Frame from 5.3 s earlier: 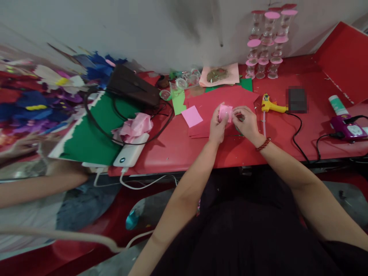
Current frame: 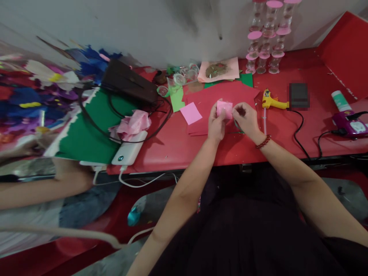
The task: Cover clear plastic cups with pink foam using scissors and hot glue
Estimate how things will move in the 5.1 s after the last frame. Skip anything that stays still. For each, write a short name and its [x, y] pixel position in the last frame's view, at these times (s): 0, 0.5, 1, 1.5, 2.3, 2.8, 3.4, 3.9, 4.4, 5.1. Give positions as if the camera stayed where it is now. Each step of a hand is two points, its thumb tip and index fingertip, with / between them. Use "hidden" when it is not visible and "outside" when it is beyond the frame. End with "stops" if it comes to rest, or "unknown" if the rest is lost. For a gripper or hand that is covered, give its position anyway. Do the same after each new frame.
left hand: [224, 105]/[220, 96] [225, 106]/[220, 97] [226, 106]/[222, 97] [227, 108]/[222, 97] [228, 111]/[223, 99] [229, 111]/[224, 99] [225, 108]/[220, 96] [230, 111]/[225, 100] [228, 111]/[221, 99] [227, 109]/[223, 98]
right hand: [232, 109]/[234, 112] [228, 111]/[230, 113] [235, 104]/[236, 112] [228, 112]/[227, 108] [230, 113]/[227, 110] [231, 112]/[227, 113] [228, 112]/[228, 112] [231, 113]/[230, 115] stops

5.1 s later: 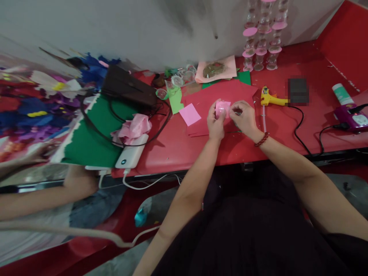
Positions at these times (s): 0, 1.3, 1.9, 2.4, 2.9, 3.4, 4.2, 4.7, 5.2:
clear plastic cup with pink foam square: [223, 109] [232, 99] [238, 114] [237, 112] [216, 105] [218, 109] stops
left hand: [225, 108]/[220, 97] [226, 93]/[220, 85] [234, 105]/[232, 97] [233, 106]/[231, 97] [217, 100]/[211, 91] [222, 106]/[215, 95] [222, 112]/[215, 101] [220, 111]/[215, 101] unknown
right hand: [230, 110]/[230, 112] [152, 245]/[157, 247] outside outside/[158, 266] [223, 105]/[227, 103] [224, 109]/[224, 109] [227, 110]/[226, 111] [225, 112]/[221, 112] [224, 111]/[221, 111]

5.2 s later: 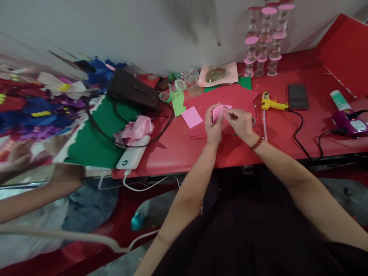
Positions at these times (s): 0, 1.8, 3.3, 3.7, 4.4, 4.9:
right hand: [226, 115]/[222, 114] [227, 115]/[224, 117] [226, 117]/[222, 113] [227, 117]/[222, 118] [227, 117]/[222, 117] [234, 109]/[232, 111]

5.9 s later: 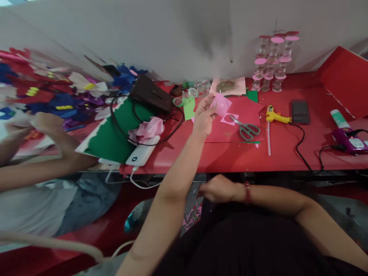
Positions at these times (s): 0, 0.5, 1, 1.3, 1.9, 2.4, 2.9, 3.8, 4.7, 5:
clear plastic cup with pink foam square: [220, 105] [237, 113] [240, 119] [241, 119] [240, 119] [240, 120] [241, 119] [241, 119] [236, 120] [235, 120]
left hand: [215, 102]/[212, 95] [234, 112]/[230, 113] [236, 120]/[234, 116] [234, 121]/[234, 117] [233, 120]/[234, 116] [235, 121]/[235, 117] [234, 120]/[235, 116] [232, 120]/[234, 117] [217, 118]/[221, 122] [185, 151]/[187, 159]
right hand: [203, 192]/[201, 196] [234, 116]/[236, 108] [235, 125]/[233, 117] [236, 124]/[233, 116] [235, 122]/[233, 115] [237, 124]/[233, 117] [236, 122]/[233, 115] [234, 122]/[233, 115] [231, 124]/[231, 116] [231, 125]/[231, 115]

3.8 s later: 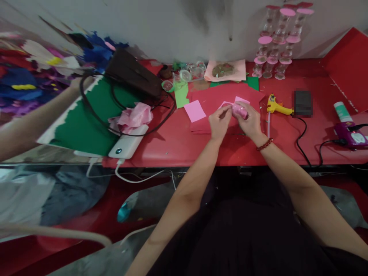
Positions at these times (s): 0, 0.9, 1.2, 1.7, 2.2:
clear plastic cup with pink foam square: [240, 109] [235, 110] [234, 109] [231, 111] [239, 108]
left hand: [231, 110]/[233, 106] [214, 107]/[218, 111] [178, 143]/[180, 151] [180, 146]/[189, 142] [239, 114]/[235, 103]
right hand: [233, 111]/[232, 103] [229, 114]/[229, 104] [230, 115]/[229, 103] [231, 119]/[229, 104] [235, 114]/[234, 99]

